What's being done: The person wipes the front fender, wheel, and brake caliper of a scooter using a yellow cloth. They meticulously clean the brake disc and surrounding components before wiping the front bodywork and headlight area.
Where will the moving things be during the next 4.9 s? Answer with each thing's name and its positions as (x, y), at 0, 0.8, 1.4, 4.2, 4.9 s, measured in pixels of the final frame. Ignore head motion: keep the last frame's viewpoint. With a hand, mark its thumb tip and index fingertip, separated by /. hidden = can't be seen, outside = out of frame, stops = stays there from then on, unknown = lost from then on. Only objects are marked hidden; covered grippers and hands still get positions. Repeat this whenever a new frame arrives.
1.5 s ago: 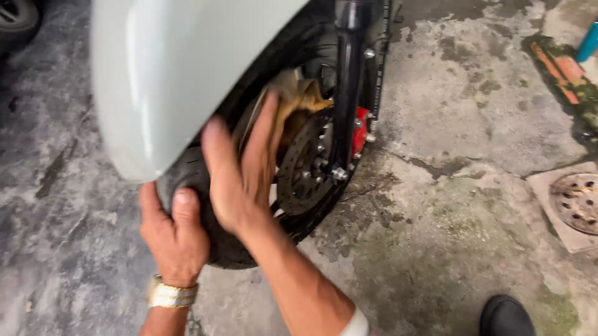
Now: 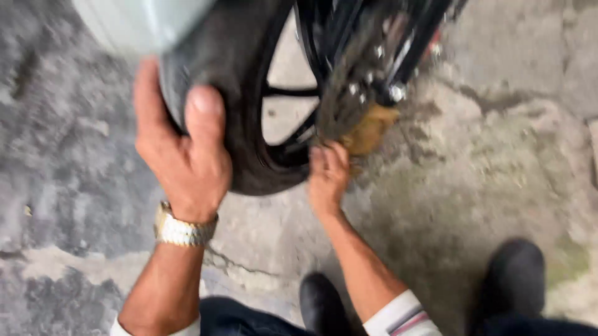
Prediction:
yellow cleaning cloth: (364, 133) (348, 161) (414, 98) outside (480, 26)
left hand: (203, 114)/(164, 76) (204, 111)/(176, 76) (191, 122)/(158, 84) (171, 142)/(138, 116) (268, 139)/(187, 90)
right hand: (318, 165)/(317, 167) (323, 164)/(324, 161) (451, 47)/(441, 48) outside (432, 20)/outside

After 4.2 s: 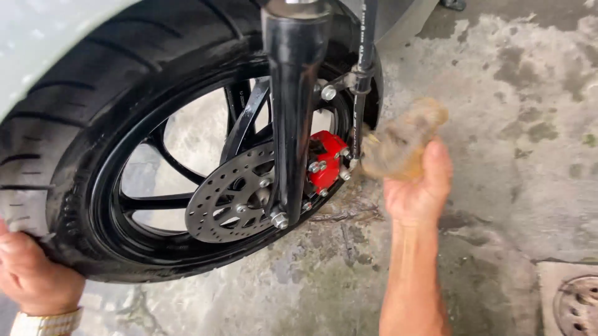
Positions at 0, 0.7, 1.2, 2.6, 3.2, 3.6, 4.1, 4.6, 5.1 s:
yellow cleaning cloth: (402, 142) (293, 184) (330, 206) hidden hidden hidden hidden hidden hidden
left hand: (5, 239)/(11, 200) (77, 256)/(25, 198) outside/(2, 308) outside/(37, 321) unknown
right hand: (431, 144)/(415, 124) (247, 172)/(296, 120) (298, 83)/(289, 72) unknown

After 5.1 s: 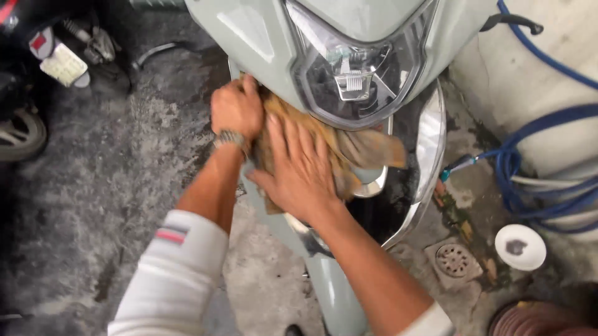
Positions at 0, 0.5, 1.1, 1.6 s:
yellow cleaning cloth: (322, 149) (379, 171) (418, 149) (442, 125)
left hand: (253, 75)/(250, 87) (348, 142)/(322, 117) (395, 150)/(359, 114) (426, 160)/(432, 127)
right hand: (252, 175)/(274, 114) (397, 131)/(404, 130) (413, 153)/(412, 153) (431, 96)/(427, 87)

